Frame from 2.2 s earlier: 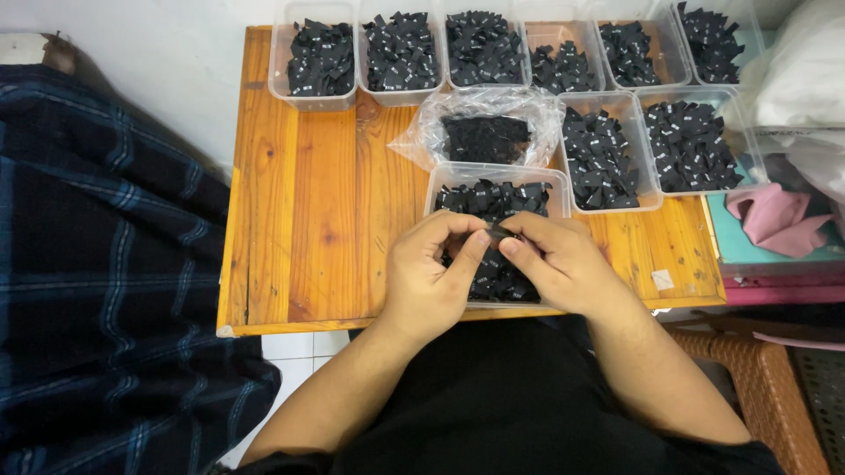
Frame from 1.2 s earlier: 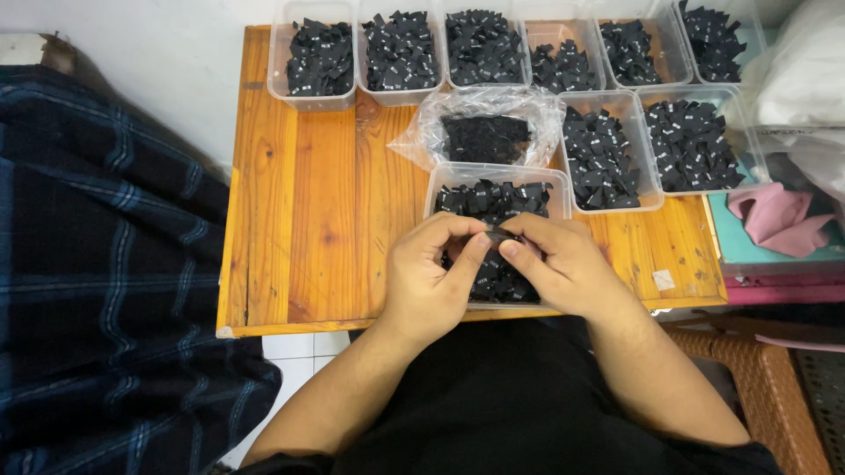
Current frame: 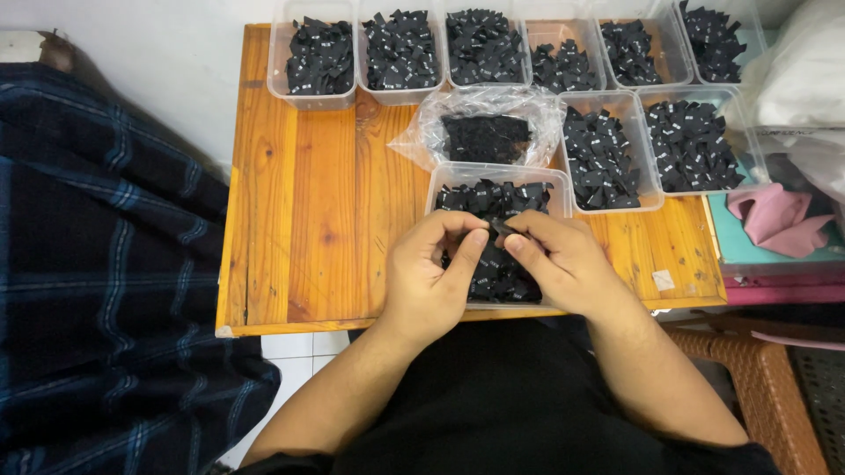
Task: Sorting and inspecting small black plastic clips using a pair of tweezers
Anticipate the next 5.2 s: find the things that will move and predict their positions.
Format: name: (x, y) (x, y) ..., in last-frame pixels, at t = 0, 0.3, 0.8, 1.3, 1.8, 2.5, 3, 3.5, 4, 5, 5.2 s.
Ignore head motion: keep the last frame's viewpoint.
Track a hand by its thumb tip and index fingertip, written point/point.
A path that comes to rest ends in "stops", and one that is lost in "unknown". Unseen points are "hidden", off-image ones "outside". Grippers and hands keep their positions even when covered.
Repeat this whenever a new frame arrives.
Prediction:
pink-handled tweezers with dark metal tips: (510, 232) (512, 232) (526, 228) (530, 227) (534, 228) (534, 238) stops
left hand: (480, 227)/(486, 223) (476, 225)/(483, 221) (482, 233)/(496, 222) (484, 235)/(493, 216) (495, 245)/(500, 223) (495, 250)/(501, 226) (495, 249)/(499, 223) (502, 257)/(503, 233) (505, 263)/(509, 250) stops
right hand: (510, 230)/(500, 242) (509, 234)/(500, 239) (511, 233)/(508, 230) (511, 234)/(509, 228) (509, 233)/(507, 221) (507, 245)/(508, 243) stops

